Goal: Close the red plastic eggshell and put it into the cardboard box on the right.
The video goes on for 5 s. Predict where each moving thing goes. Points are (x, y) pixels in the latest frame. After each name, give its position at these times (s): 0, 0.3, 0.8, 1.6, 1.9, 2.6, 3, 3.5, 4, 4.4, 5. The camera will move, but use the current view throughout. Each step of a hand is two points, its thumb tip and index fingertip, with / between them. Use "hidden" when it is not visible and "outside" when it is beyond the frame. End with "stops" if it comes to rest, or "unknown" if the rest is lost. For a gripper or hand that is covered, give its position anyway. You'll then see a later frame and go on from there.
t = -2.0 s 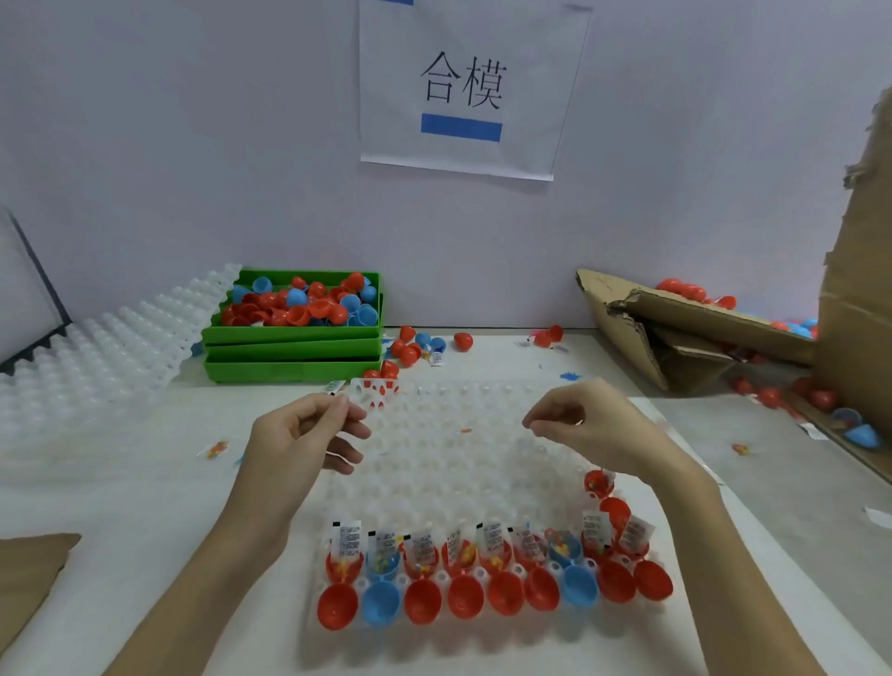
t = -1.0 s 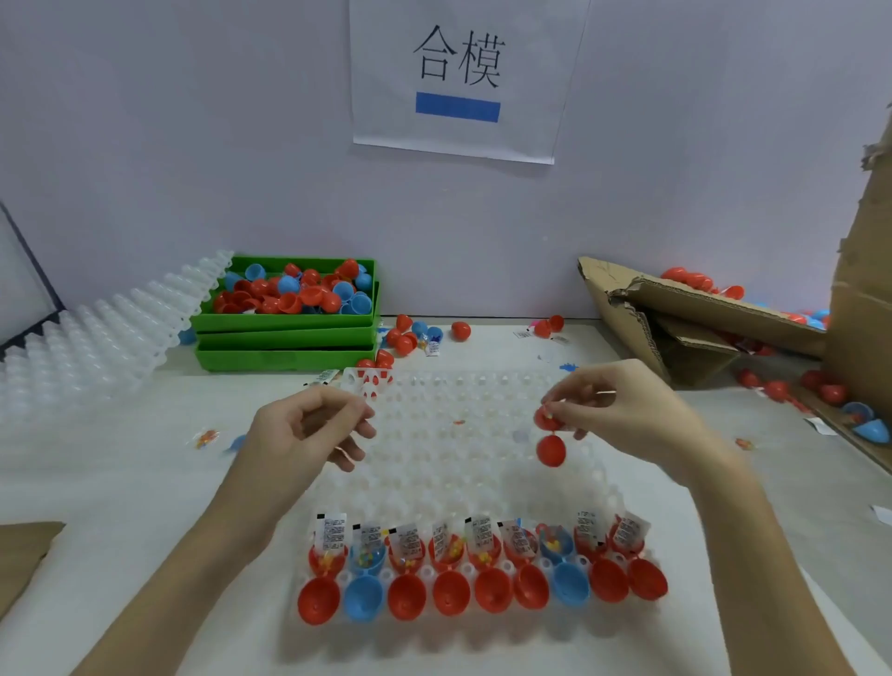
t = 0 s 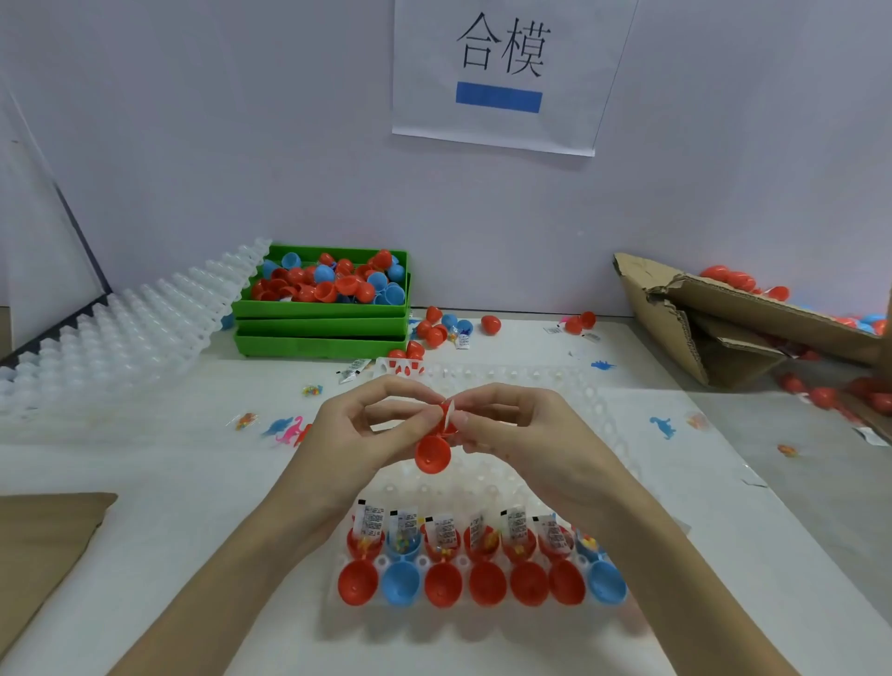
red plastic eggshell: (436, 439) (425, 446) (415, 436) (420, 412) (431, 402) (433, 396) (430, 393) (436, 386) (437, 383) (434, 388) (454, 400)
left hand: (441, 403)/(442, 397) (445, 409)/(438, 399) (432, 406)/(426, 398) (437, 421)/(432, 393) (430, 411)/(432, 397) (438, 416)/(435, 390) (427, 407)/(430, 391) (426, 403)/(432, 365) (431, 412)/(424, 362) (427, 413)/(420, 366) (435, 426)/(429, 388)
right hand: (452, 414)/(444, 410) (446, 409)/(438, 408) (435, 419)/(427, 403) (469, 422)/(424, 373) (445, 409)/(441, 357) (445, 403)/(440, 374) (443, 406)/(438, 377) (442, 399)/(442, 372) (443, 396)/(440, 363) (437, 397)/(425, 355) (434, 410)/(429, 416)

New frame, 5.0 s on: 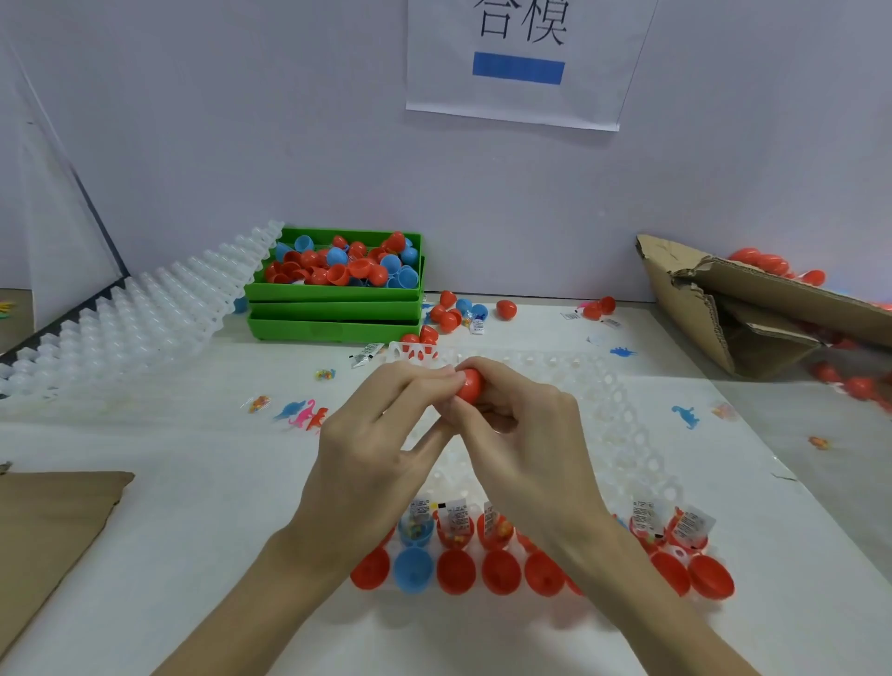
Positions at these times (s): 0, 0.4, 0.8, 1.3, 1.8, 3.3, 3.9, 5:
red plastic eggshell: (468, 385) (449, 384) (447, 385) (448, 380) (454, 384) (446, 365) (463, 378) (447, 381)
left hand: (449, 411)/(442, 372) (460, 404)/(448, 353) (466, 393)/(460, 376) (456, 395)/(471, 369) (440, 379)/(451, 372) (439, 385)/(437, 336) (458, 387)/(460, 361) (450, 377)/(474, 359)
right hand: (448, 394)/(443, 400) (447, 382)/(421, 370) (462, 360)/(400, 396) (467, 361)/(413, 386) (437, 407)/(456, 340) (457, 388)/(456, 330) (455, 397)/(461, 360) (450, 385)/(408, 382)

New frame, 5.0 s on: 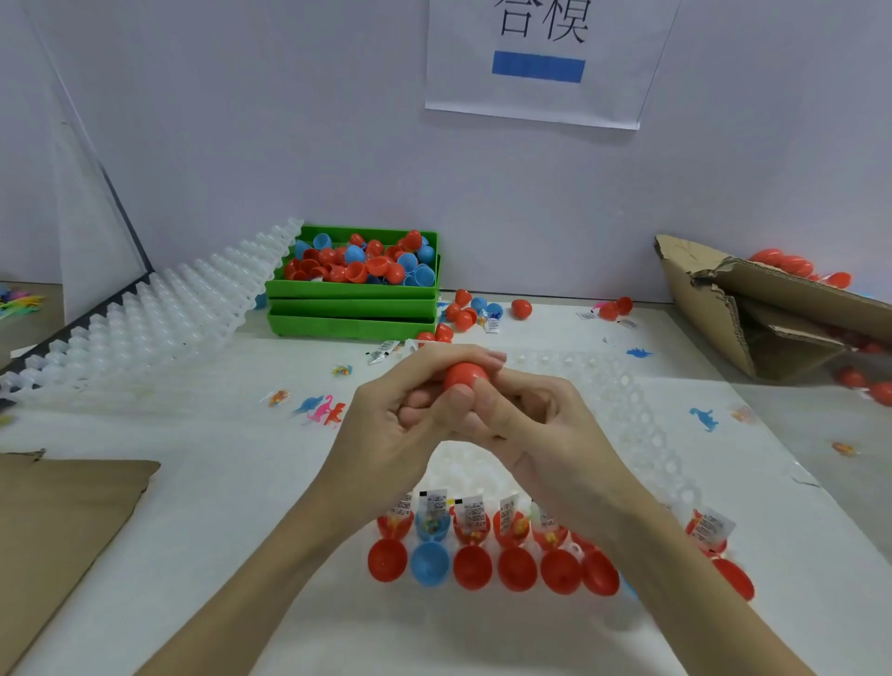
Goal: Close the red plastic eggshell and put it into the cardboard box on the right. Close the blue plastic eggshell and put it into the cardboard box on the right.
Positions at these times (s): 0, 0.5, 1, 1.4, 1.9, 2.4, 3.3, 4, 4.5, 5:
red plastic eggshell: (467, 378) (487, 384) (501, 368) hidden hidden hidden hidden hidden hidden hidden
red plastic eggshell: (390, 544) (390, 544) (390, 544) (390, 544) (390, 544) (390, 544) (390, 541) (460, 408) (464, 400) (471, 398)
left hand: (471, 373)/(493, 357) (476, 387)/(475, 379) (425, 353)/(450, 379) (391, 335)/(425, 376) (378, 333)/(409, 377) (381, 338)/(413, 383) (363, 338)/(396, 386) (459, 384)/(442, 371) (453, 397)/(457, 390) (473, 411)/(467, 384)
right hand: (471, 382)/(428, 378) (469, 397)/(479, 355) (482, 371)/(489, 333) (654, 208)/(641, 224) (585, 403)/(575, 407) (655, 490)/(645, 483) (397, 491)/(395, 489) (472, 374)/(481, 378) (490, 371)/(482, 377) (493, 368)/(484, 380)

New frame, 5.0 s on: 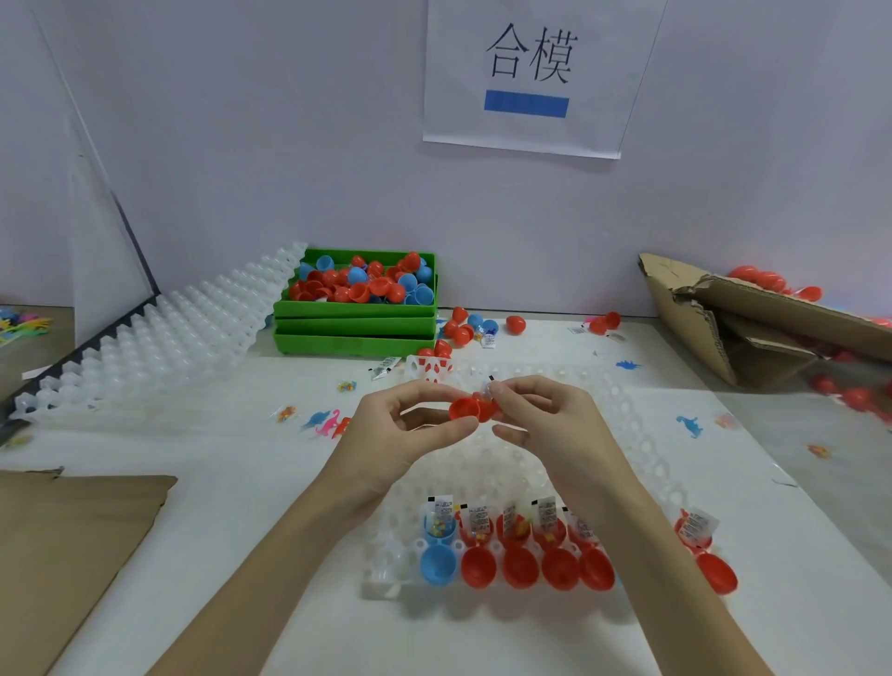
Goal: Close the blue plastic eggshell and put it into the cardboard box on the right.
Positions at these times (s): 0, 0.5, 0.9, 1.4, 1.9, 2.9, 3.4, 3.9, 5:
red plastic eggshell: (474, 408) (468, 411) (469, 402) (456, 386) (455, 388) (469, 382) (461, 383) stops
left hand: (476, 420)/(469, 396) (476, 423)/(482, 375) (455, 395)/(468, 388) (457, 388)/(456, 369) (454, 382)/(447, 356) (462, 385)/(465, 357) (462, 390)/(456, 369) (457, 387)/(451, 372) (456, 382)/(460, 365)
right hand: (493, 381)/(484, 392) (482, 388)/(480, 387) (479, 385)/(472, 373) (468, 388)/(467, 370) (464, 394)/(465, 378) (467, 391)/(474, 357) (469, 396)/(475, 361) (465, 395)/(465, 358) (471, 391)/(477, 361)

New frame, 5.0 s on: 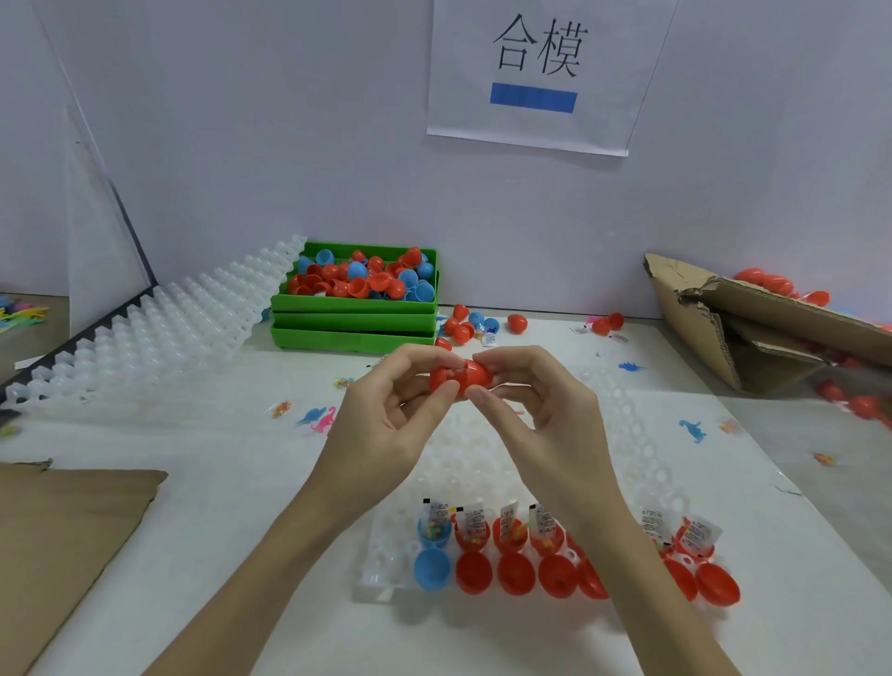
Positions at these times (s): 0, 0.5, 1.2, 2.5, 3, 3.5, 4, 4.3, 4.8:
red plastic eggshell: (460, 379) (458, 375) (470, 380) (465, 368) (466, 368) (479, 377) (477, 378) (475, 378) (467, 384)
left hand: (455, 382)/(459, 365) (463, 389)/(450, 349) (478, 395)/(461, 364) (439, 364)/(457, 344) (466, 385)/(458, 341) (484, 398)/(463, 347) (481, 397)/(461, 349) (482, 395)/(465, 352) (488, 404)/(472, 351)
right hand: (470, 391)/(477, 361) (488, 385)/(468, 353) (452, 404)/(479, 352) (482, 382)/(479, 348) (458, 400)/(486, 334) (462, 395)/(495, 347) (460, 395)/(491, 346) (469, 397)/(495, 346) (478, 378)/(422, 375)

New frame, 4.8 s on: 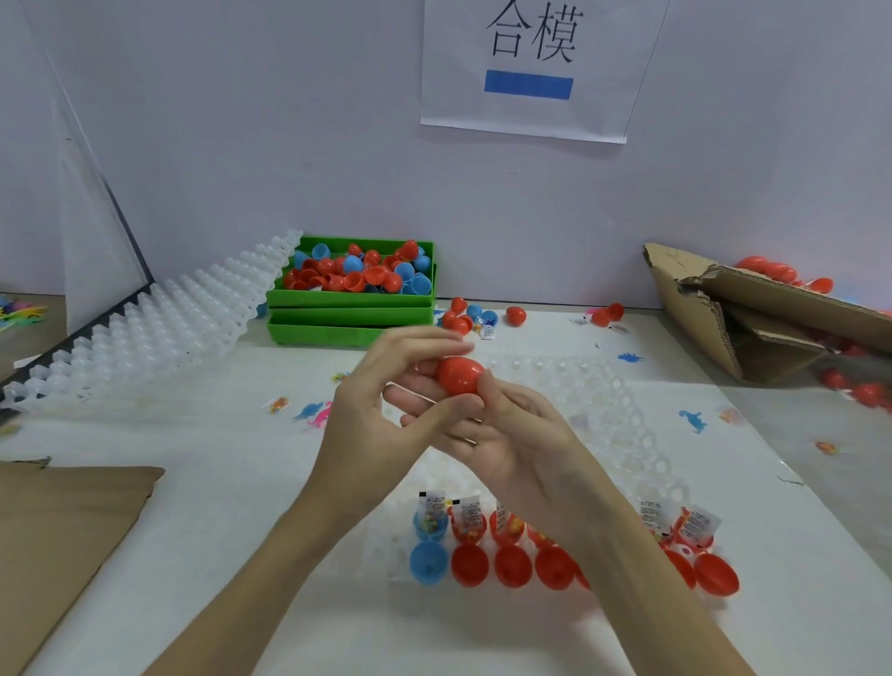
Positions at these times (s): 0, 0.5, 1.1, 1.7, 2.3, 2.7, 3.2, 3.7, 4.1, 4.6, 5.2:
red plastic eggshell: (460, 376) (463, 380) (467, 379) (466, 386) (461, 381) (460, 384) (531, 313) hidden hidden hidden hidden
blue plastic eggshell: (429, 545) (429, 545) (429, 545) (429, 545) (429, 545) (429, 545) (429, 545) (429, 545) (429, 545) (429, 545) (478, 409)
left hand: (481, 396)/(465, 343) (468, 395)/(472, 358) (467, 385)/(465, 363) (448, 374)/(469, 384) (449, 362)/(480, 382) (448, 367)/(480, 384) (381, 337)/(439, 371) (387, 339)/(439, 392) (399, 343)/(435, 390) (395, 343)/(433, 390) (501, 446)/(469, 396)
right hand: (472, 370)/(416, 368) (474, 375)/(412, 390) (452, 403)/(468, 345) (457, 400)/(467, 373) (457, 402)/(463, 360) (452, 404)/(465, 340) (528, 315)/(526, 303) (632, 264)/(616, 265) (505, 404)/(492, 407) (426, 500)/(433, 504) (498, 386)/(498, 400)

